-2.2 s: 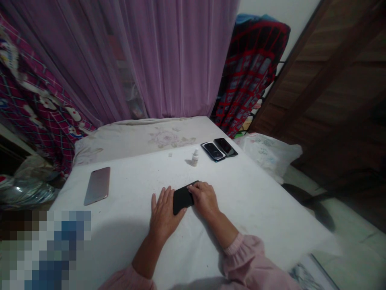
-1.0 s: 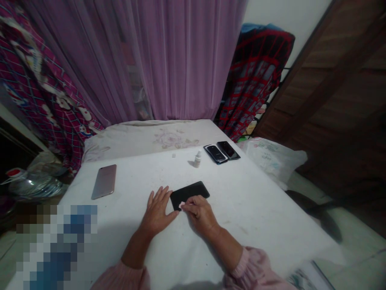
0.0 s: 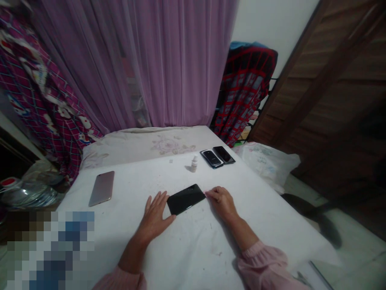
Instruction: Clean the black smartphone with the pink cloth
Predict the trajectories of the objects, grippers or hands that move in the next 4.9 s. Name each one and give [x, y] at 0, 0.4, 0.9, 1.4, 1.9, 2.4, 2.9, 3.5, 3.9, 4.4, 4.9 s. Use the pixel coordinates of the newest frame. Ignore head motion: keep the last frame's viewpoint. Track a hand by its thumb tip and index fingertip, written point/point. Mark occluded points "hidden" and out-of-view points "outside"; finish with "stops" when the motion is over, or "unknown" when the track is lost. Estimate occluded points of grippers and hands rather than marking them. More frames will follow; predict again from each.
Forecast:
black smartphone: [186, 199] [186, 200] [188, 194] [188, 191] [188, 191] [186, 207] [185, 207] [186, 205] [184, 207] [181, 192] [180, 194]
pink cloth: [208, 196] [212, 192] [216, 192] [190, 198] [204, 188] [210, 191] [206, 187] [204, 187] [199, 192] [192, 182] hidden
left hand: [171, 214]/[170, 196] [173, 217]/[171, 195] [176, 207]/[176, 199] [176, 201]/[176, 197] [175, 201]/[176, 198] [171, 222]/[172, 201] [174, 219]/[170, 200] [174, 213]/[169, 199] [173, 212]/[170, 203] [169, 199]/[167, 191] [169, 202]/[170, 194]
right hand: [206, 194]/[204, 195] [213, 184]/[211, 183] [216, 185]/[213, 182] [189, 196]/[183, 192] [205, 186]/[202, 183] [212, 188]/[208, 185] [209, 189]/[204, 183] [208, 189]/[201, 184] [205, 194]/[197, 186] [198, 183]/[192, 177] unknown

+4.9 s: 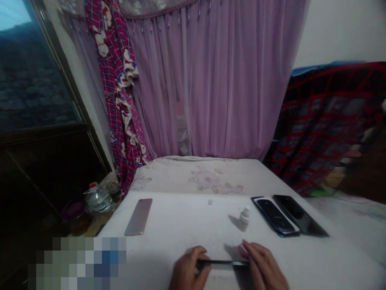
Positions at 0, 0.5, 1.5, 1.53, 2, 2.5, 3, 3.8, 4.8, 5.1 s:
black smartphone: [222, 263] [223, 264] [216, 262] [215, 264] [226, 262] [215, 263] [219, 258] [225, 278] [230, 281] [228, 279]
pink cloth: hidden hidden hidden hidden hidden [218, 254] [245, 253] [242, 251] [246, 265] [248, 269]
left hand: [205, 270]/[207, 256] [205, 267]/[209, 268] [209, 267]/[212, 261] [209, 267]/[212, 261] [208, 267]/[211, 263] [209, 268]/[212, 261] [202, 259]/[201, 238] outside/[210, 256] outside/[213, 258] outside/[212, 256]

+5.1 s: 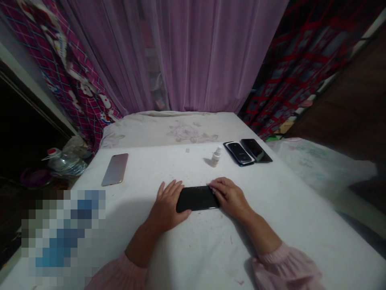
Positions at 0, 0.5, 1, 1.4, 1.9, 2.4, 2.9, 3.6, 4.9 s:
black smartphone: [198, 198] [200, 198] [198, 194] [195, 187] stops
pink cloth: [213, 189] [211, 193] [211, 187] [208, 187] [210, 192] [207, 180] [208, 176] stops
left hand: [189, 209]/[186, 187] [195, 209]/[193, 188] [195, 205]/[193, 185] [192, 197]/[191, 180] stops
right hand: [215, 188]/[207, 186] [214, 195]/[209, 195] [212, 187]/[208, 185] [210, 189]/[208, 188] [211, 191]/[208, 191] [209, 181]/[206, 181] [209, 177]/[206, 176] stops

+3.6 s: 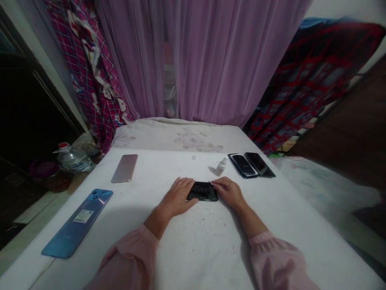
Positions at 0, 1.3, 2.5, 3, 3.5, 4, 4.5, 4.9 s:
pink cloth: [213, 184] [213, 184] [209, 188] [210, 192] [210, 185] [207, 192] [207, 187] [205, 192]
right hand: [214, 185]/[211, 184] [214, 185]/[211, 183] [214, 191]/[208, 188] [213, 194]/[208, 192] [212, 186]/[207, 184] [209, 194]/[206, 192] [209, 191]/[205, 188] [209, 195]/[204, 192]

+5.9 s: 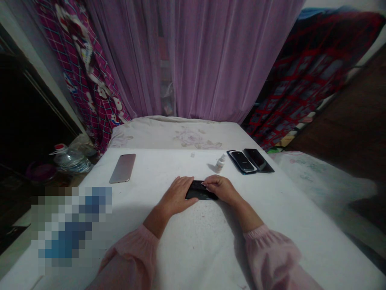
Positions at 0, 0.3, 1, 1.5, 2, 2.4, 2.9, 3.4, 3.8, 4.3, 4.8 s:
pink cloth: [204, 184] [204, 183] [201, 188] [204, 193] [201, 186] [199, 190] [196, 190] [197, 184] [197, 193] [197, 189] [205, 185]
left hand: [196, 199]/[196, 180] [187, 198]/[182, 177] [187, 204]/[185, 182] stops
right hand: [206, 187]/[202, 184] [207, 186]/[202, 184] [206, 190]/[199, 188] [207, 197]/[201, 195] [205, 189]/[198, 186] [204, 192]/[197, 191] [202, 192]/[194, 191] [201, 185]/[195, 183] [201, 194]/[195, 194] [202, 192]/[195, 190] [209, 188]/[202, 186]

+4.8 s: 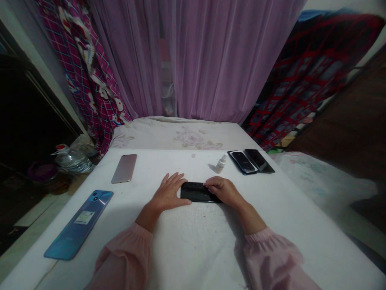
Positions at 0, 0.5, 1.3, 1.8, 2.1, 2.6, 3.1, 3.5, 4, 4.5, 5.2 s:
black smartphone: [200, 193] [200, 193] [201, 193] [201, 193] [201, 192] [201, 192] [195, 182] [202, 193] [204, 192] [204, 194] hidden
pink cloth: [206, 185] [209, 186] [215, 186] [218, 192] [217, 187] [218, 192] [219, 179] [217, 180] [211, 182] [208, 185] [210, 189]
left hand: [190, 203]/[188, 183] [190, 203]/[187, 183] [189, 203]/[186, 182] [189, 203]/[186, 182] [189, 203]/[186, 182] [189, 202]/[186, 182] [190, 196]/[181, 180] [200, 212]/[190, 198] [209, 219]/[210, 204] [210, 220]/[211, 205] unknown
right hand: [210, 188]/[203, 187] [213, 190]/[207, 187] [215, 187]/[212, 185] [219, 195]/[216, 192] [217, 187]/[214, 185] [219, 193]/[216, 193] [221, 178]/[219, 177] [219, 178]/[217, 177] [211, 179]/[207, 178] [210, 185]/[206, 183] [211, 188]/[208, 187]

